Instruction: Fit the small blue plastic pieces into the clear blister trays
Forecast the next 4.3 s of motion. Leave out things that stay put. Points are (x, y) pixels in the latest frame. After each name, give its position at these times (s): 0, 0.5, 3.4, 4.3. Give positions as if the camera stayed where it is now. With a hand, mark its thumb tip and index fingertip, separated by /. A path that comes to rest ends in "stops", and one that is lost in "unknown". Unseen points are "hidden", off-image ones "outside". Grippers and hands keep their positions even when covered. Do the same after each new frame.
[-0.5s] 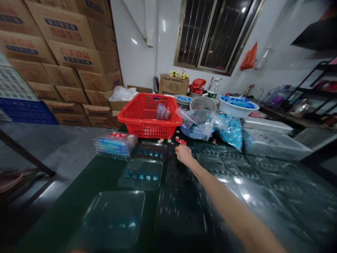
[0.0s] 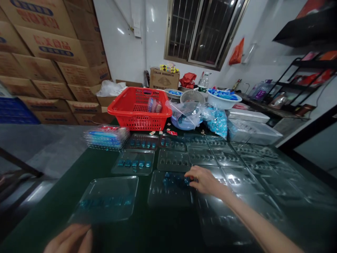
small blue plastic piece: (187, 181) (187, 179) (170, 211) (158, 213)
right hand: (191, 182)/(185, 177) (187, 183)/(185, 181) (169, 223)/(174, 208) (161, 222)/(158, 216)

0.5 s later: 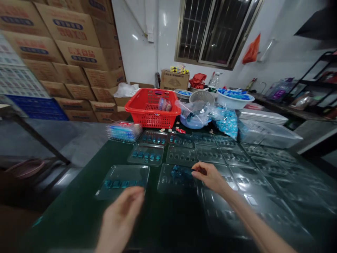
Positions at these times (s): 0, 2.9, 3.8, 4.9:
small blue plastic piece: (193, 171) (177, 193) (166, 194) (180, 141)
left hand: (151, 198)/(151, 189) (177, 189)/(175, 196) (165, 190)/(168, 197) unknown
right hand: (193, 174)/(191, 172) (176, 201)/(180, 191) (169, 201)/(166, 196) (180, 140)/(180, 140)

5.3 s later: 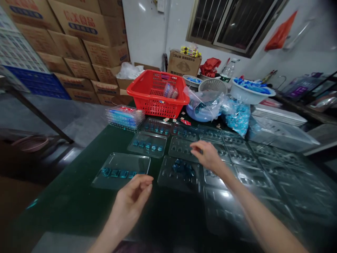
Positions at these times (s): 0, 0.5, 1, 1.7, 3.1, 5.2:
small blue plastic piece: hidden (192, 171) (194, 173) (171, 188) (172, 191) (188, 133)
left hand: (151, 188)/(153, 181) (168, 194)/(171, 192) (176, 191)/(177, 189) (169, 193)/(169, 186) (173, 194)/(171, 195) (142, 181)/(143, 181)
right hand: (193, 150)/(191, 146) (195, 173)/(191, 170) (196, 174)/(194, 173) (174, 191)/(175, 190) (176, 194)/(179, 195) (187, 132)/(188, 131)

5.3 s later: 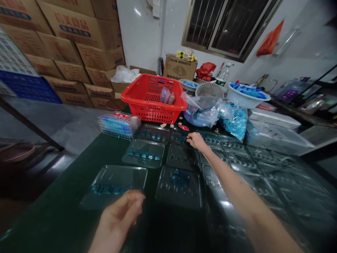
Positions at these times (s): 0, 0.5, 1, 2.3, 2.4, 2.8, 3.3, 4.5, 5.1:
small blue plastic piece: hidden (189, 179) (192, 185) (176, 210) (179, 202) (194, 141) (191, 141) hidden hidden
left hand: (145, 202)/(145, 199) (160, 211)/(161, 202) (177, 209)/(177, 198) (177, 206)/(177, 208) (178, 200)/(181, 209) (162, 193)/(165, 196) (160, 195)/(163, 193) (178, 195)/(177, 187) (171, 194)/(172, 189)
right hand: (186, 139)/(187, 138) (196, 182)/(186, 176) (195, 190)/(190, 183) (184, 219)/(173, 213) (187, 207)/(181, 201) (194, 138)/(195, 139) (192, 139)/(193, 141) (186, 165)/(184, 166) (183, 178)/(184, 175)

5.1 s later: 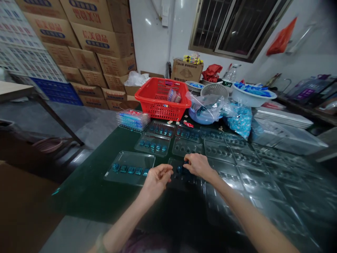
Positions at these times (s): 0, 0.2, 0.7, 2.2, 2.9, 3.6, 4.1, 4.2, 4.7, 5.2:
small blue plastic piece: (185, 164) (185, 164) (186, 163) (174, 175) (177, 147) stops
small blue plastic piece: hidden hidden hidden hidden hidden hidden (181, 160) (187, 160) (192, 167) (189, 173)
left hand: (174, 171)/(175, 169) (173, 170)/(174, 168) (176, 170)/(176, 168) (175, 174)/(175, 168) (161, 167)/(162, 166) (173, 168)/(179, 167) (181, 163)/(184, 164) (184, 160)/(187, 159) (187, 164)/(189, 165) (183, 171)/(181, 178)
right hand: (185, 165)/(186, 163) (189, 162)/(187, 163) (191, 163)/(189, 165) (177, 179)/(175, 171) (179, 146)/(179, 145) (181, 146)/(180, 138) (197, 166)/(193, 160) (195, 168)/(191, 161) (191, 173)/(188, 169) (187, 179)/(191, 184)

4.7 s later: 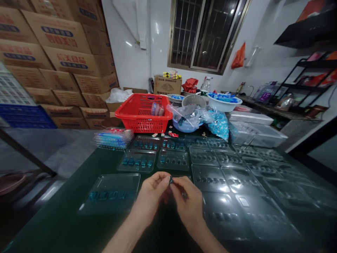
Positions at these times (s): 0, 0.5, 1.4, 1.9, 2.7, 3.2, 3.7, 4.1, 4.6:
small blue plastic piece: (171, 181) (168, 187) (172, 192) (166, 175) (166, 161) stops
small blue plastic piece: hidden hidden hidden hidden hidden (174, 181) (171, 175) (171, 179) (171, 187)
left hand: (169, 178)/(172, 179) (166, 186)/(164, 195) (170, 189)/(170, 197) (162, 178)/(162, 174) (153, 183)/(155, 180) (176, 182)/(177, 181) (172, 180)/(170, 171) (171, 184)/(170, 174) (172, 193)/(172, 184)
right hand: (175, 187)/(171, 183) (171, 194)/(175, 199) (177, 196)/(175, 192) (170, 176)/(170, 174) (168, 161)/(168, 163) (179, 160)/(176, 153) (174, 181)/(171, 176) (172, 184)/(171, 177) (173, 190)/(175, 190)

